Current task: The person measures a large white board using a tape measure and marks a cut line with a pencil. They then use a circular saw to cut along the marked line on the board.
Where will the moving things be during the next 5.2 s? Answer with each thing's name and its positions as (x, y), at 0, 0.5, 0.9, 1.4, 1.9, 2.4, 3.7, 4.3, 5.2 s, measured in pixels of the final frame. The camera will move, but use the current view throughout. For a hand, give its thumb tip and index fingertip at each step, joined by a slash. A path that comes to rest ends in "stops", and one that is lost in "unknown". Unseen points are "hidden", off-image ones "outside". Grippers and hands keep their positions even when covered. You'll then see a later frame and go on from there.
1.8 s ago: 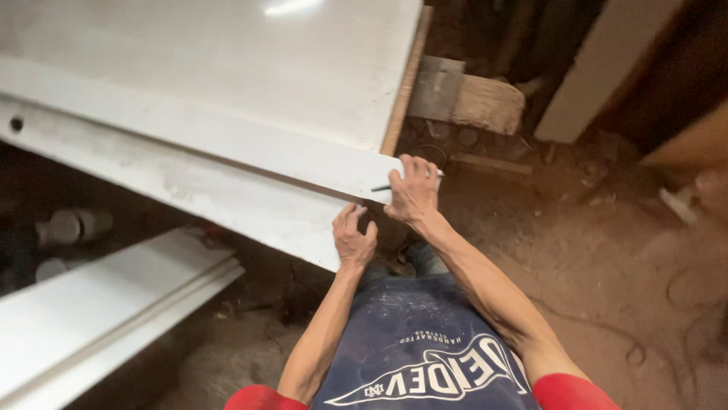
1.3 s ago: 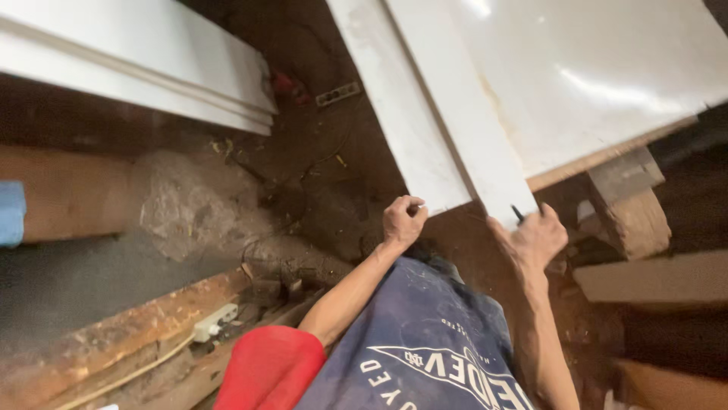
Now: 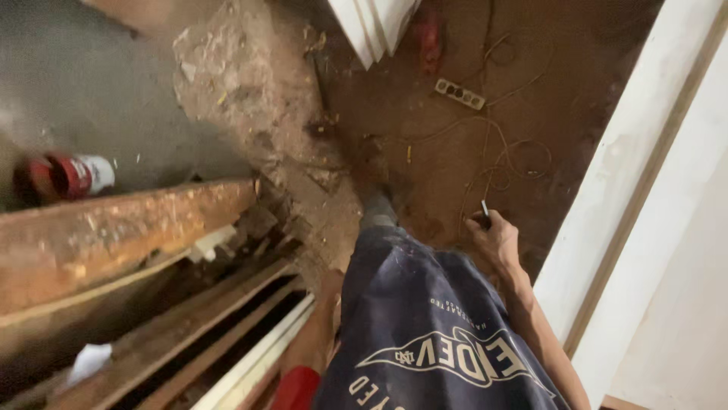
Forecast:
black pen: (486, 214) (451, 91) outside outside outside outside hidden hidden outside
left hand: (349, 272)/(345, 274) (332, 128)/(326, 133) (387, 75)/(385, 79) outside outside outside outside outside outside
right hand: (469, 220)/(477, 215) (441, 99)/(449, 96) outside outside outside outside outside outside outside

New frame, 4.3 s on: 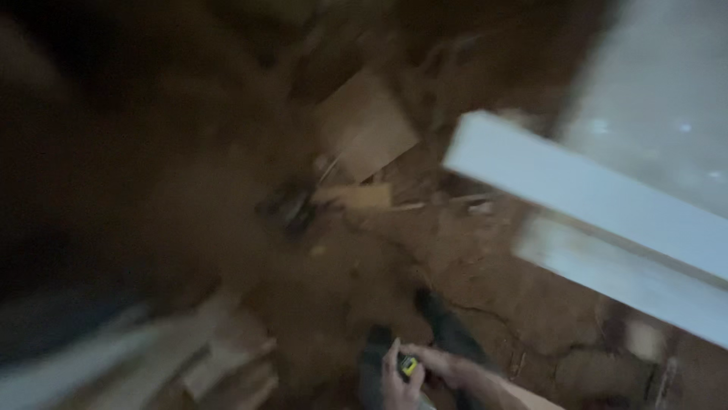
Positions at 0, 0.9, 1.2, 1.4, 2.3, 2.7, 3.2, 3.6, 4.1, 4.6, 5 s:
long narrow white plank: (603, 194) (603, 194) (603, 194) (603, 194) (603, 194) (603, 194) (603, 194) outside outside outside outside
yellow and black tape measure: (407, 366) outside outside outside outside outside outside outside outside outside outside
left hand: (420, 366)/(396, 340) outside outside outside outside outside outside outside outside outside outside
right hand: (405, 346)/(409, 370) outside outside outside outside outside outside outside outside outside outside

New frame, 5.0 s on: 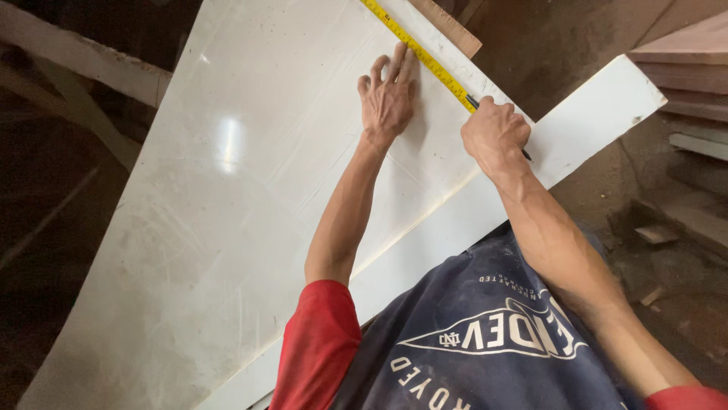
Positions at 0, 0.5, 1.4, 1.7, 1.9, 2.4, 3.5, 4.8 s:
long narrow white plank: (392, 268) (392, 268) (392, 268) (305, 341) (292, 359) (263, 376) (289, 256) (342, 219)
black pen: (491, 121) (493, 116) (412, 141) (370, 192) (356, 208) (407, 258) (342, 184) (456, 79)
yellow and black tape measure: (487, 131) (490, 127) (420, 166) (404, 184) (394, 196) (370, 222) (392, 244) (399, 256)
left hand: (411, 86)/(407, 50) (412, 81)/(411, 47) (358, 225)/(342, 220) (345, 310)/(330, 337) (327, 305)/(319, 342) (310, 308)/(300, 341) (408, 245)/(369, 232) (298, 225)/(287, 269)
right hand: (478, 122)/(488, 115) (482, 117)/(490, 114) (401, 146)/(413, 148) (370, 201)/(380, 191) (350, 220)/(348, 203) (426, 276)/(399, 249) (360, 201)/(335, 186) (451, 124)/(467, 72)

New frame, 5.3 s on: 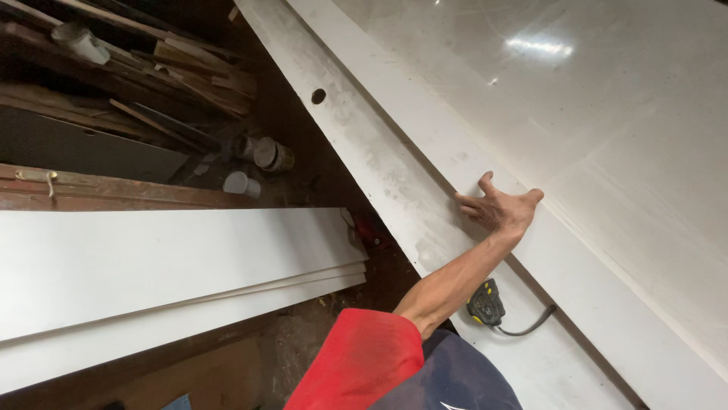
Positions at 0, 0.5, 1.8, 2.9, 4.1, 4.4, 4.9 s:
long narrow white plank: (455, 154) (461, 142) (557, 275) (480, 205) (428, 122) (428, 125) (449, 162)
black pen: hidden hidden outside outside (582, 298) (582, 300) (634, 297)
left hand: (541, 199)/(486, 174) (548, 192)/(488, 173) (534, 185)/(475, 176) (518, 185)/(470, 176) (487, 134)/(435, 129) (486, 135)/(434, 130) (480, 140)/(448, 132)

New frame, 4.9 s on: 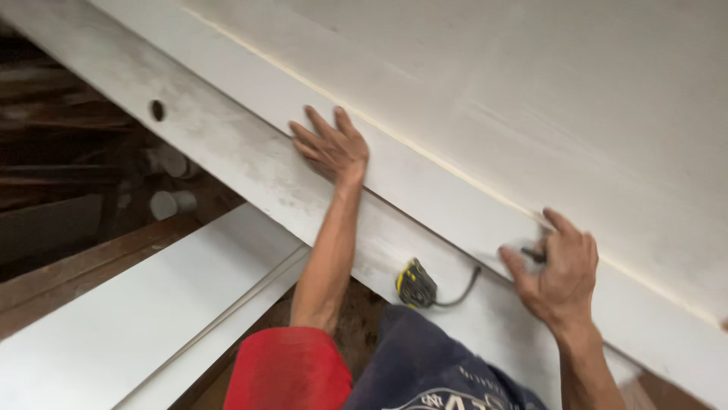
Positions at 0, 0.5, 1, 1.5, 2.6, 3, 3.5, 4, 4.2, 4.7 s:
long narrow white plank: (330, 137) (352, 217) stops
black pen: (535, 255) outside (617, 249) (458, 165) (710, 318) outside outside (488, 179) (411, 118) (462, 165)
left hand: (341, 113)/(305, 111) (398, 161)/(366, 142) (399, 159)/(367, 140) (405, 162)/(368, 143) (401, 158)/(364, 145) (398, 157)/(362, 144) (400, 160)/(364, 145) (402, 160)/(363, 144) stops
right hand: (513, 253)/(542, 257) outside (613, 245)/(609, 240) (450, 163)/(453, 159) (705, 313)/(704, 311) outside outside (482, 179)/(486, 181) (404, 121)/(405, 120) (453, 166)/(451, 168)

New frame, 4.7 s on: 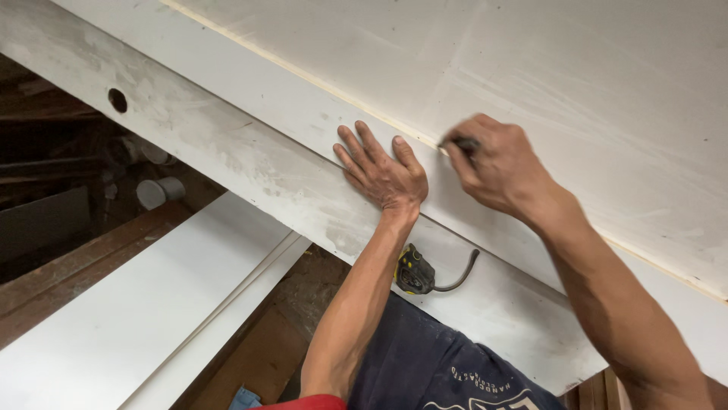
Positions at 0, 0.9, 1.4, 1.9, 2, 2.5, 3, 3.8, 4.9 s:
black pen: (461, 143) (329, 62) (229, 18) (365, 89) (341, 80) (529, 173) (608, 228) (485, 158) outside
left hand: (399, 139)/(357, 122) (262, 62)/(230, 50) (232, 50)/(201, 39) (235, 55)/(201, 34) (235, 58)/(203, 37) (232, 62)/(203, 45) (224, 60)/(198, 45) (229, 59)/(197, 43) outside
right hand: (451, 146)/(449, 147) (322, 60)/(322, 57) (227, 22)/(228, 19) (355, 86)/(354, 83) (336, 80)/(335, 77) (518, 160)/(517, 163) (599, 213)/(593, 219) (480, 148)/(476, 148) outside

